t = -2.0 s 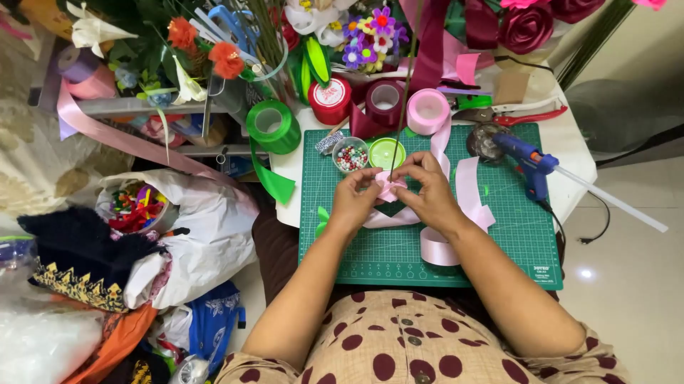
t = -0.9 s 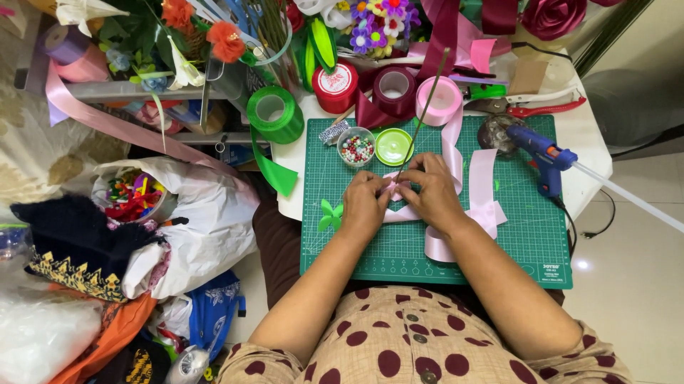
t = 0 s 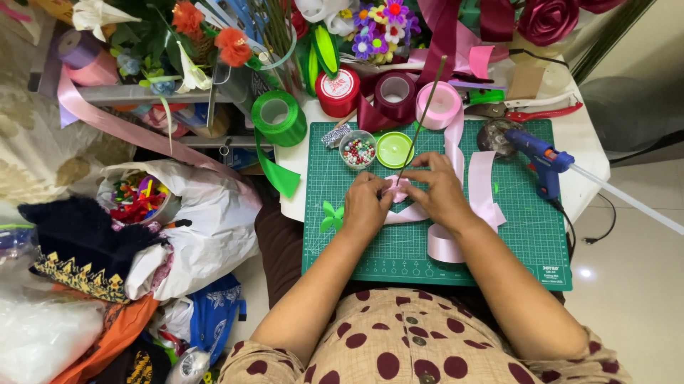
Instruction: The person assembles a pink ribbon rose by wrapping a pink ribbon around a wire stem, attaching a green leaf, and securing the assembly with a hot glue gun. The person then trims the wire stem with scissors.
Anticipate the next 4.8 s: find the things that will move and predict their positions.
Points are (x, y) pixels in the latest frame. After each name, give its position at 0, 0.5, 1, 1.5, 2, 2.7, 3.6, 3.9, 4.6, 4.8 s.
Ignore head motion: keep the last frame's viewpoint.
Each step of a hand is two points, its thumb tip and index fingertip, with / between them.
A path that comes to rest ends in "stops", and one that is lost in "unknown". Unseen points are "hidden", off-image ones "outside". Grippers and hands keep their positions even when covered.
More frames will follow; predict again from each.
blue hot glue gun: (541, 156) (541, 156) (541, 156) (541, 156) (541, 156) (540, 155) (450, 201) (442, 197) stops
left hand: (391, 193)/(390, 183) (390, 195)/(391, 178) (397, 193)/(394, 182) (396, 189)/(394, 181) (416, 168)/(415, 160) (417, 170)/(413, 157) (413, 178)/(416, 169) (412, 176)/(415, 168) stops
right hand: (405, 186)/(401, 179) (438, 180)/(438, 169) (399, 172)/(396, 167) (397, 178)/(393, 177) (440, 188)/(448, 172) (527, 169)/(544, 165) (447, 214)/(453, 240) (435, 209)/(443, 228) (436, 212)/(443, 213) (435, 213)/(444, 217)

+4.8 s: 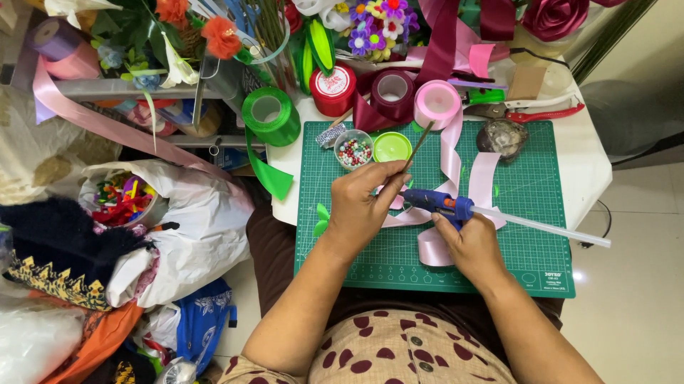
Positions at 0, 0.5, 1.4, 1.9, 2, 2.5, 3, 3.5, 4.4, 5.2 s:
green ribbon leaf piece: (322, 220) (322, 220) (322, 220) (322, 220) (322, 220) (322, 220) (322, 220) (322, 220) (329, 221) (338, 193)
blue hot glue gun: (440, 204) (439, 208) (443, 207) (444, 211) (444, 208) (451, 203) (557, 150) (540, 157) stops
left hand: (406, 174)/(409, 165) (412, 172)/(414, 165) (413, 173)/(415, 165) (412, 172)/(413, 166) (412, 173)/(413, 166) (409, 173)/(413, 166) (407, 175)/(407, 162) (408, 178)/(406, 167) (321, 218)/(313, 206) (333, 194)/(328, 185)
right hand: (433, 216)/(442, 221) (431, 221)/(441, 222) (438, 218)/(444, 219) (435, 220)/(444, 222) (438, 220)/(446, 221) (447, 219)/(452, 219) (545, 157)/(541, 166) (518, 184)/(542, 159) (417, 165)/(410, 161) (409, 174)/(405, 167)

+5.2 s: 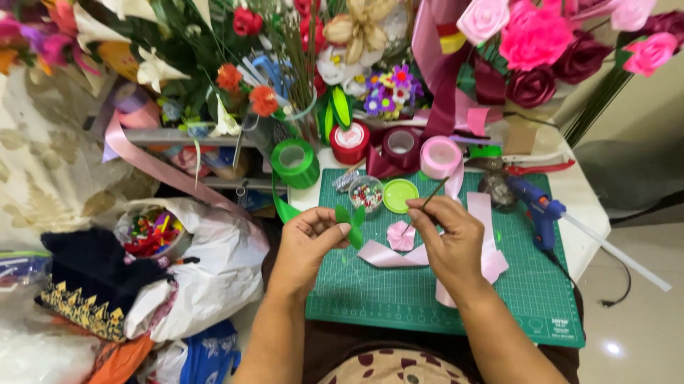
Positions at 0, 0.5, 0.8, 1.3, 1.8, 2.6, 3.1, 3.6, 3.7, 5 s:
green ribbon leaf piece: (351, 225) (407, 175) (419, 171) (427, 169) (418, 200) (406, 231) stops
left hand: (346, 227)/(342, 219) (396, 170)/(394, 158) (411, 168)/(410, 152) (413, 167)/(412, 153) (411, 198)/(409, 185) (397, 229)/(400, 221) (393, 230)/(394, 222) (399, 238)/(400, 226) (402, 237)/(403, 227) (398, 242)/(399, 225)
right hand: (412, 209)/(408, 203) (406, 206)/(399, 202) (403, 205)/(395, 203) (403, 206)/(398, 199) (438, 188)/(425, 190) (409, 206)/(406, 203) (408, 206)/(406, 204) (408, 205)/(406, 203) (408, 205)/(406, 204) (407, 232)/(402, 233)

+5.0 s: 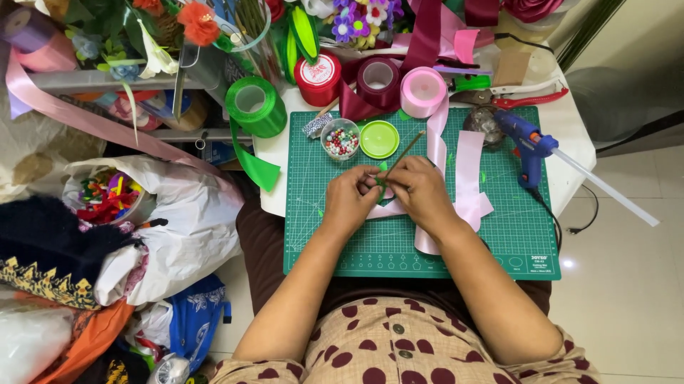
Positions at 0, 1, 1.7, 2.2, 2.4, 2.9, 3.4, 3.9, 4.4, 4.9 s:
pink ribbon rose on a wire stem: (384, 189) (382, 184) (381, 184) (381, 184) (381, 185) (381, 184) (382, 183) (382, 175) (392, 153) (403, 115)
green ribbon leaf piece: (383, 182) (384, 184) (383, 184) (383, 184) (383, 185) (382, 185) (383, 184) (382, 174) (405, 157) (413, 122)
left hand: (379, 191)/(379, 172) (376, 189)/(376, 181) (377, 188)/(378, 181) (377, 187)/(378, 181) (377, 187)/(378, 181) (376, 186)/(379, 180) (377, 187)/(378, 180) (376, 185)/(371, 169) (381, 206)/(413, 202) (421, 142)/(418, 132)
right hand: (388, 181)/(383, 182) (388, 182)/(380, 177) (388, 181)/(381, 177) (387, 181)/(382, 178) (387, 181)/(383, 179) (386, 180)/(384, 180) (386, 183)/(384, 180) (398, 170)/(392, 168) (436, 245)/(434, 237) (446, 211)/(433, 205)

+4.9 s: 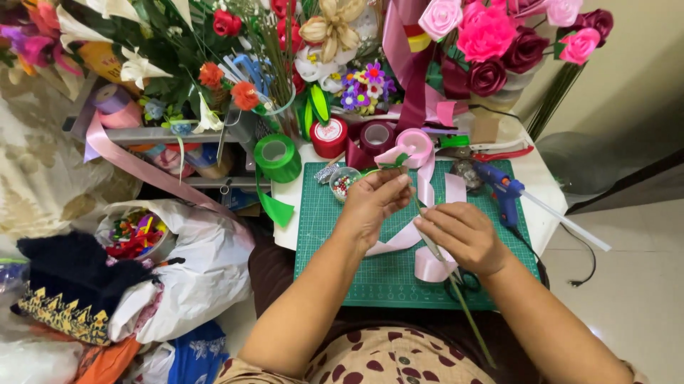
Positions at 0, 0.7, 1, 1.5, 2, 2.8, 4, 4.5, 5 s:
pink ribbon rose on a wire stem: (391, 157) (423, 244) (421, 261) (430, 299) (416, 283) (412, 278) (411, 280) (410, 282) (357, 314)
green ribbon leaf piece: (399, 162) (424, 214) (419, 231) (429, 267) (419, 259) (414, 256) (406, 252) (408, 253) (363, 284)
left hand: (407, 178)/(405, 172) (422, 252)/(418, 242) (418, 265)/(414, 241) (397, 318)/(392, 243) (419, 299)/(387, 224) (421, 291)/(389, 228) (409, 285)/(391, 228) (411, 293)/(392, 238) (362, 318)/(347, 250)
right hand: (425, 225)/(416, 222) (476, 269)/(447, 217) (436, 277)/(441, 238) (448, 315)/(437, 275) (438, 304)/(450, 248) (437, 280)/(437, 275) (424, 275)/(425, 261) (422, 277)/(429, 253) (442, 282)/(442, 282)

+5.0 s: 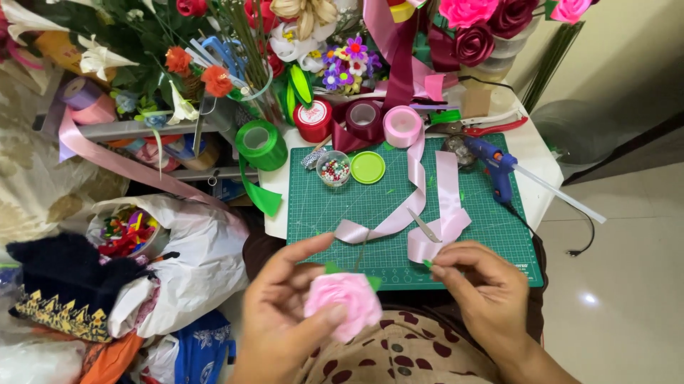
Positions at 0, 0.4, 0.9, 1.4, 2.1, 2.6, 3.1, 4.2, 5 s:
pink ribbon rose on a wire stem: (343, 305) (244, 297) (247, 273) (274, 256) (357, 253) (362, 261) (370, 278) (370, 287) (366, 288)
green ribbon leaf piece: (348, 274) (260, 276) (262, 253) (285, 235) (362, 228) (365, 236) (379, 259) (374, 274) (371, 275)
blue hot glue gun: (493, 159) (493, 159) (493, 159) (493, 159) (493, 160) (535, 175) (510, 316) (473, 313) (468, 306)
cut strip of pink ribbon: (450, 217) (450, 217) (440, 205) (428, 213) (447, 215) stops
left hand: (348, 309)/(331, 239) (233, 303)/(237, 237) (236, 278)/(237, 223) (266, 259)/(266, 218) (359, 255)/(347, 211) (362, 261)/(347, 214) (371, 279)/(360, 235) (370, 293)/(359, 243) (365, 294)/(354, 246)
right hand: (434, 266)/(435, 265) (479, 257)/(477, 256) (415, 232)/(418, 229) (435, 223)/(436, 215) (487, 192)/(514, 172) (524, 187)/(519, 183) (490, 336)/(500, 307) (458, 343)/(460, 326) (456, 345)/(458, 329)

